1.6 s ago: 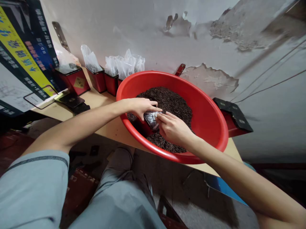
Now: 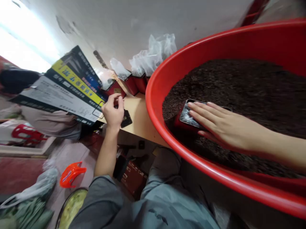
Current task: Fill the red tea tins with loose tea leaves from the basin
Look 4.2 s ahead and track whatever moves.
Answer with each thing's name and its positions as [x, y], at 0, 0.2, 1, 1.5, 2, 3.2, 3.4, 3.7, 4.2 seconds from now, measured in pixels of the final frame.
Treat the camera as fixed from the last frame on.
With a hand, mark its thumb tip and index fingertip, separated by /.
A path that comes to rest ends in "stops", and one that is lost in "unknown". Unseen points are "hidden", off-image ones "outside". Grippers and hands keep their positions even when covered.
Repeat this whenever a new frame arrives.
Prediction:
red tea tin with plastic liner: [194, 122] [186, 123] [191, 129] [198, 134] [196, 137] [191, 130] [192, 129] [192, 126] [194, 125]
black tin lid: [125, 119] [125, 119] [197, 106] [203, 114] [200, 119] [194, 113] [196, 113] [203, 109] [203, 111]
left hand: [121, 97]/[124, 94] [126, 114]/[111, 113] [185, 123]/[208, 93] [187, 124]/[216, 112] [196, 133]/[208, 102] [185, 127]/[201, 97] [187, 126]/[199, 98] [192, 124]/[205, 94] [191, 126]/[206, 95]
right hand: [198, 131]/[189, 112] [194, 132]/[185, 112] [200, 127]/[185, 111] [210, 136]/[230, 89] [192, 131]/[202, 94] [191, 127]/[193, 95] [192, 127]/[198, 94] [197, 125]/[204, 91] [196, 126]/[202, 91]

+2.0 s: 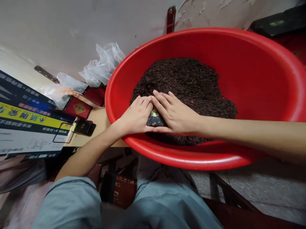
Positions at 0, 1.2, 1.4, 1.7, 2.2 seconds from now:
red tea tin with plastic liner: [157, 134] [155, 128] [155, 127] [154, 124] [156, 122]
black tin lid: [157, 116] [153, 112] [153, 112] [157, 106] [157, 109]
left hand: [158, 129]/[158, 101] [149, 126]/[152, 97] [150, 125]/[151, 98] [153, 122]/[154, 94] [154, 124]/[154, 95]
right hand: [151, 130]/[149, 96] [154, 125]/[146, 97] [154, 125]/[149, 96] [157, 121]/[153, 92] [158, 122]/[152, 92]

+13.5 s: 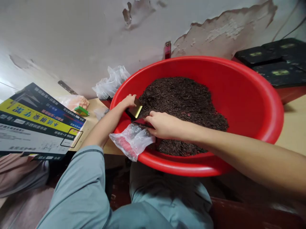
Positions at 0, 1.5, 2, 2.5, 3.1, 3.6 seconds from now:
red tea tin with plastic liner: [143, 132] [148, 128] stops
black tin lid: [131, 113] hidden [130, 107] stops
left hand: [136, 106]/[135, 96] [136, 124]/[145, 102] [141, 133]/[151, 113] [139, 135]/[146, 112] [138, 139]/[145, 113] [140, 139]/[145, 124]
right hand: [148, 128]/[146, 125] [162, 122]/[159, 114] [166, 128]/[162, 121] [166, 128]/[154, 114] [165, 125]/[156, 114] [166, 126]/[158, 115]

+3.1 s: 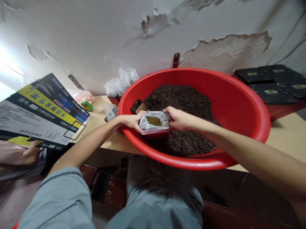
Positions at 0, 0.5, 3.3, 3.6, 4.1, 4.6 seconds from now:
left hand: [144, 135]/[150, 113] [144, 136]/[149, 124] [148, 138]/[154, 130] [146, 139]/[154, 131] [142, 126]/[145, 123] [169, 112]/[168, 110]
right hand: [170, 125]/[161, 115] [170, 126]/[164, 115] [168, 124]/[168, 117] [168, 128]/[167, 119] [172, 125]/[173, 129] [170, 128]/[163, 122]

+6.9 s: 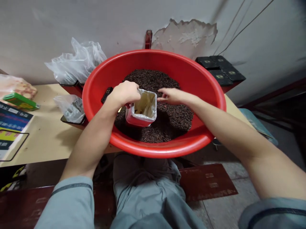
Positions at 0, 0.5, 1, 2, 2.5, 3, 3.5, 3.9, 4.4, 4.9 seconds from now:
red tea tin with plastic liner: [142, 109] [135, 115] [142, 117] stops
left hand: [136, 100]/[137, 97] [141, 102]/[142, 97] [133, 105]/[139, 105] [143, 77]/[138, 88] [138, 74]/[135, 85] [140, 78]/[137, 88] [148, 86]/[143, 95] [148, 91]/[143, 96] [142, 93]/[139, 97] [141, 91]/[140, 95]
right hand: [155, 100]/[156, 92] [151, 125]/[152, 109] [150, 124]/[151, 111] [150, 92]/[154, 84] [144, 79]/[147, 76] [148, 71]/[136, 81] [165, 124]/[160, 109] [160, 130]/[153, 125] [145, 106]/[140, 100] [141, 93]/[141, 90]

